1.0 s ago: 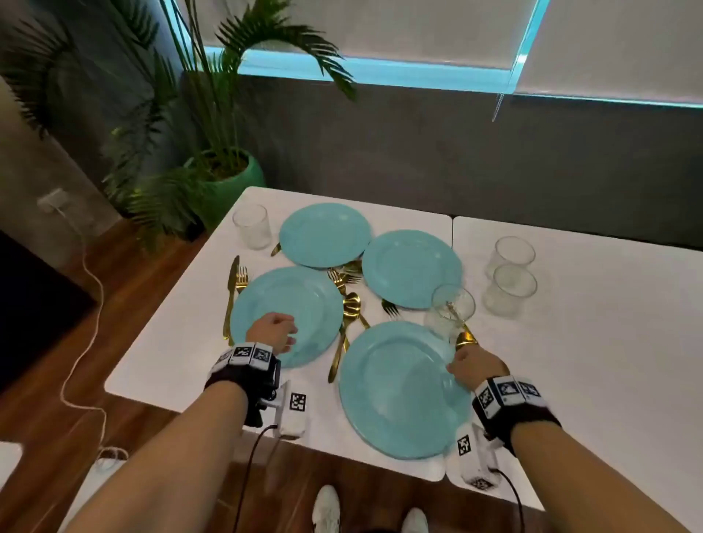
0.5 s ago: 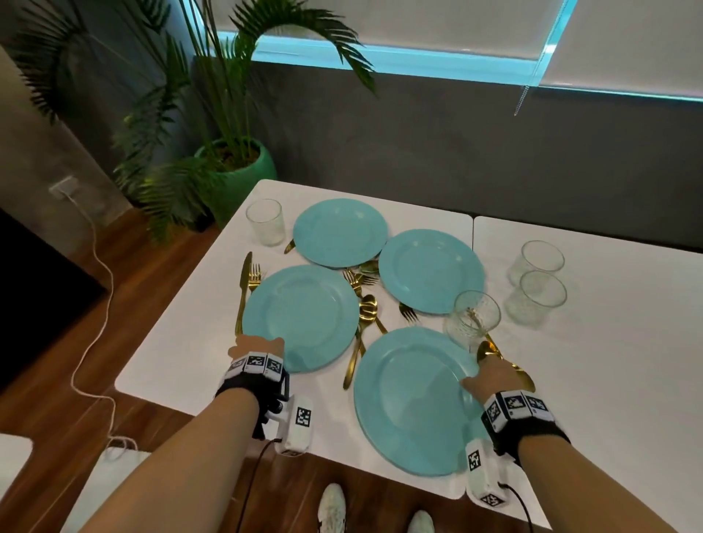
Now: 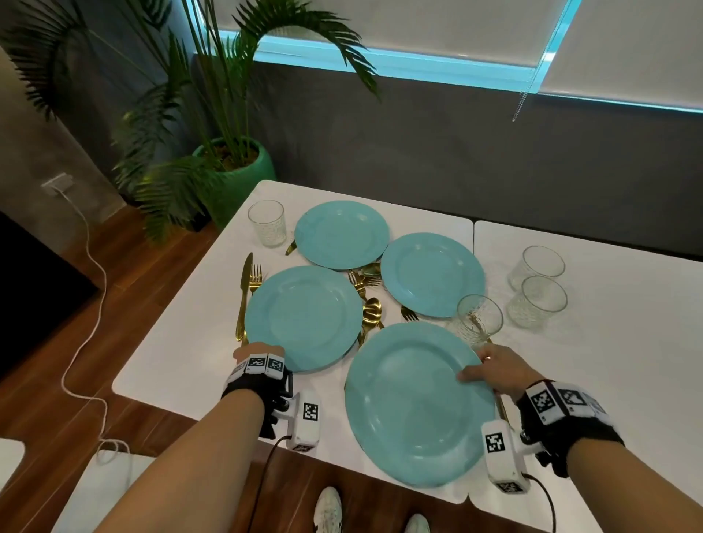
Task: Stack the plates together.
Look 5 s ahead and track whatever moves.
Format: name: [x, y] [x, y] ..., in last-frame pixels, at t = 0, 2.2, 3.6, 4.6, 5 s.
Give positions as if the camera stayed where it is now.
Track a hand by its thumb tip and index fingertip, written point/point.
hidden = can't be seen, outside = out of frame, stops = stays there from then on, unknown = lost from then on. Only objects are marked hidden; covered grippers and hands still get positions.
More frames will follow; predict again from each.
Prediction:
turquoise plate: [420, 402] [295, 282] hidden hidden hidden
turquoise plate: [433, 275] [431, 268] [289, 278] [278, 271] [284, 272]
turquoise plate: [342, 234] [342, 234] [342, 234] [348, 228] [382, 191]
left hand: [281, 357]/[275, 353] [246, 281]/[244, 273] [237, 273]/[242, 271] [228, 274]/[226, 267] [224, 269]/[229, 265]
right hand: [456, 381]/[465, 374] [423, 294]/[429, 290] [345, 278]/[343, 261] [372, 245]/[372, 248] [423, 209]/[418, 210]

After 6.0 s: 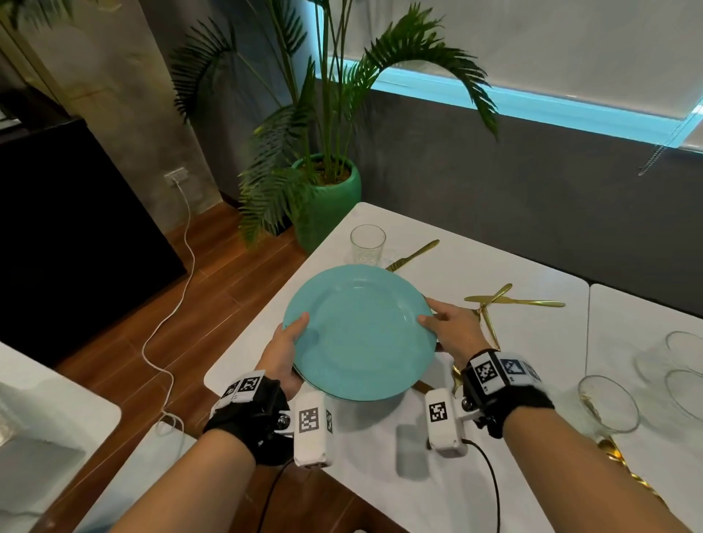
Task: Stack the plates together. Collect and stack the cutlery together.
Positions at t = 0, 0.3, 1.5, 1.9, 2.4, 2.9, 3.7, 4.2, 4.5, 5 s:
turquoise plate: [360, 331] [321, 315] [286, 340] [309, 347] stops
gold fork: hidden hidden [380, 333] [399, 344] [410, 336] [395, 354] [407, 357] [406, 349] [386, 334] [404, 335]
gold fork: [462, 345] [462, 345] [462, 345] [462, 345] [462, 345] [462, 345] [462, 345] [462, 345] [468, 351] [436, 335]
gold spoon: [458, 384] [458, 384] [458, 384] [458, 384] [458, 384] [458, 384] [453, 381] [421, 346] [398, 331] [417, 335]
left hand: [307, 317]/[311, 316] [267, 316]/[265, 313] [244, 349]/[235, 349] [266, 360]/[258, 382] [275, 364]/[248, 369] [406, 353]/[413, 364] [415, 353]/[422, 363] [411, 340]/[425, 352] [390, 327]/[402, 338] [411, 328]/[423, 340]
right hand: [417, 318]/[417, 299] [408, 304]/[402, 306] [366, 345]/[374, 343] [384, 355]/[392, 352] [393, 345]/[407, 356] [393, 373]/[405, 378] [443, 377]/[454, 383] [433, 338]/[438, 356] [461, 356]/[476, 363] [426, 338]/[430, 349]

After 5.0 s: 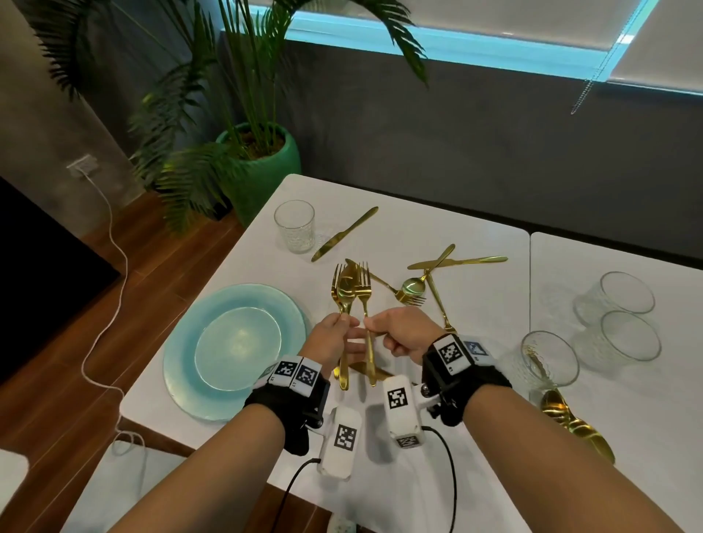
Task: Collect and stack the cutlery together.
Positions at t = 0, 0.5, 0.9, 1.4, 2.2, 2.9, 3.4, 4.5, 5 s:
gold fork: [390, 287] [390, 287] [390, 287] [390, 287] [390, 287] [375, 279] [365, 318] hidden hidden
gold fork: [442, 307] [442, 307] [442, 307] [442, 307] [442, 307] [442, 307] hidden [445, 307] [399, 343]
gold spoon: [428, 271] [428, 271] [428, 271] [431, 279] [352, 294] [317, 295] hidden hidden hidden
left hand: [347, 312]/[360, 323] [350, 306]/[361, 314] [347, 292]/[358, 299] [346, 291]/[355, 295] [344, 283]/[356, 294] [321, 291]/[329, 296] [353, 289]/[356, 296] [372, 315]/[375, 327] [382, 300]/[380, 311]
right hand: [363, 320]/[369, 332] [385, 296]/[384, 299] [441, 269]/[434, 270] [435, 270]/[434, 272] [351, 296]/[354, 298] [388, 282]/[386, 290] [374, 288]/[373, 292] [438, 308]/[448, 316] [410, 328]/[406, 326]

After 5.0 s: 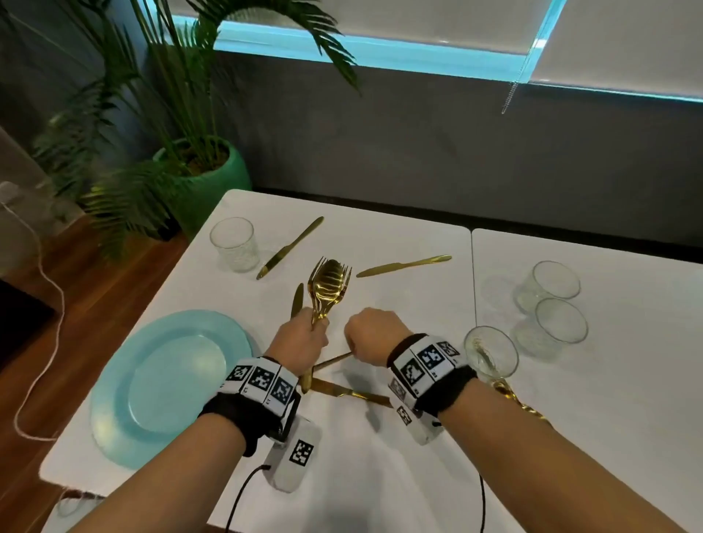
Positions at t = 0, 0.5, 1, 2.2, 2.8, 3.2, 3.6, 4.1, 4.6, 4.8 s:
gold fork: [346, 356] [437, 401] hidden hidden hidden hidden hidden hidden hidden hidden
gold spoon: hidden [519, 412] [518, 442] [421, 418] hidden hidden hidden hidden hidden hidden
gold spoon: [516, 400] [516, 400] [516, 400] [516, 400] [497, 374] [538, 430] [402, 431] [341, 381] [300, 362] [271, 361]
left hand: [324, 314]/[324, 325] [385, 359]/[390, 366] [407, 388]/[409, 400] [422, 389]/[422, 396] [391, 376]/[394, 383] [389, 362]/[392, 371] [394, 377]/[395, 386] [327, 382]/[332, 383] [294, 363]/[300, 375] [269, 369]/[271, 379]
right hand: [356, 339]/[354, 337] [399, 357]/[396, 355] [511, 449]/[524, 447] [418, 413]/[425, 416] [507, 384]/[509, 386] [547, 433]/[552, 424] [410, 418]/[403, 406] [330, 388]/[336, 380] [328, 346]/[334, 339] [358, 390]/[360, 377]

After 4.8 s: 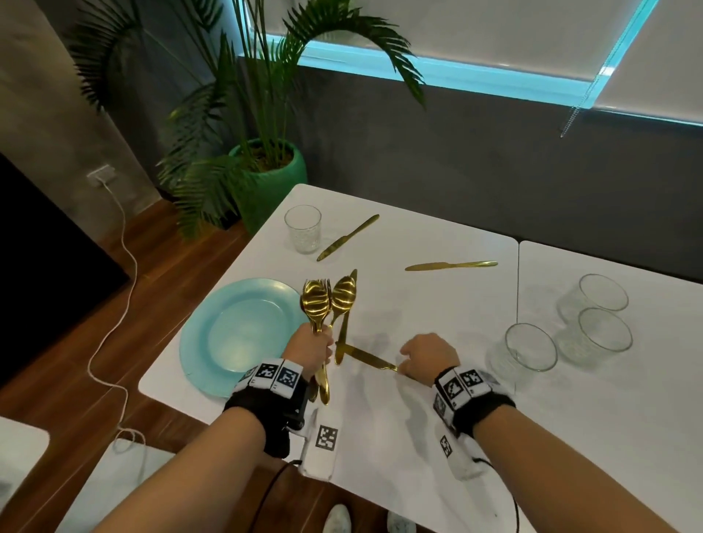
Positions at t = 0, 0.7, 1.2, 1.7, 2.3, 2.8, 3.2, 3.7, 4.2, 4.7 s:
gold knife: [346, 319] [346, 319] [346, 319] [346, 319] [346, 319] [366, 311] [367, 313] [350, 297] [345, 289] hidden
gold knife: [384, 364] [412, 387] [425, 340] [355, 325] [334, 311] [320, 287] [322, 281] hidden hidden hidden
left hand: [329, 331]/[332, 337] [330, 321]/[331, 335] [335, 319]/[339, 326] [340, 323]/[350, 332] [332, 318]/[343, 325] [324, 310]/[328, 315] [329, 305]/[332, 309] [347, 302]/[343, 321] [343, 300]/[348, 303] [334, 292]/[336, 297]
right hand: [402, 364]/[404, 356] [423, 402]/[432, 395] [436, 357]/[438, 358] [356, 338]/[358, 335] [337, 330]/[336, 328] [369, 325]/[377, 330] [369, 330]/[380, 331] [346, 314]/[351, 319] [366, 284]/[371, 284] [454, 270]/[455, 275]

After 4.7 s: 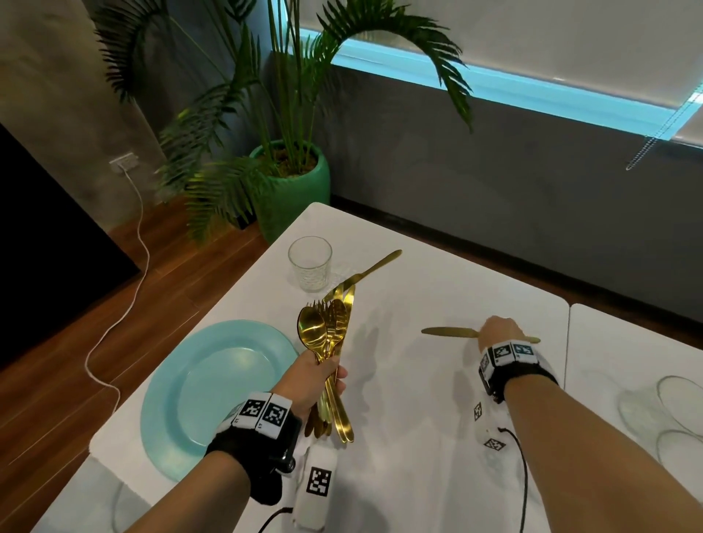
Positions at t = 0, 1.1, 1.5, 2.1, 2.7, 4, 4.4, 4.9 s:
gold knife: [480, 334] [340, 359] hidden hidden hidden hidden hidden hidden
gold knife: [364, 275] [364, 275] [364, 275] [377, 282] [395, 316] hidden hidden hidden
left hand: [335, 355]/[336, 361] [341, 361]/[346, 373] [329, 354]/[334, 366] [326, 346]/[329, 352] [326, 353]/[330, 359] [333, 451]/[326, 436] [326, 450]/[321, 445] [344, 444]/[321, 437]
right hand: [486, 339]/[487, 343] [345, 371]/[342, 378] [372, 316]/[381, 313] [383, 280]/[378, 278] [398, 323]/[407, 335] [410, 450]/[412, 449] [418, 457]/[417, 455] [417, 462]/[417, 460]

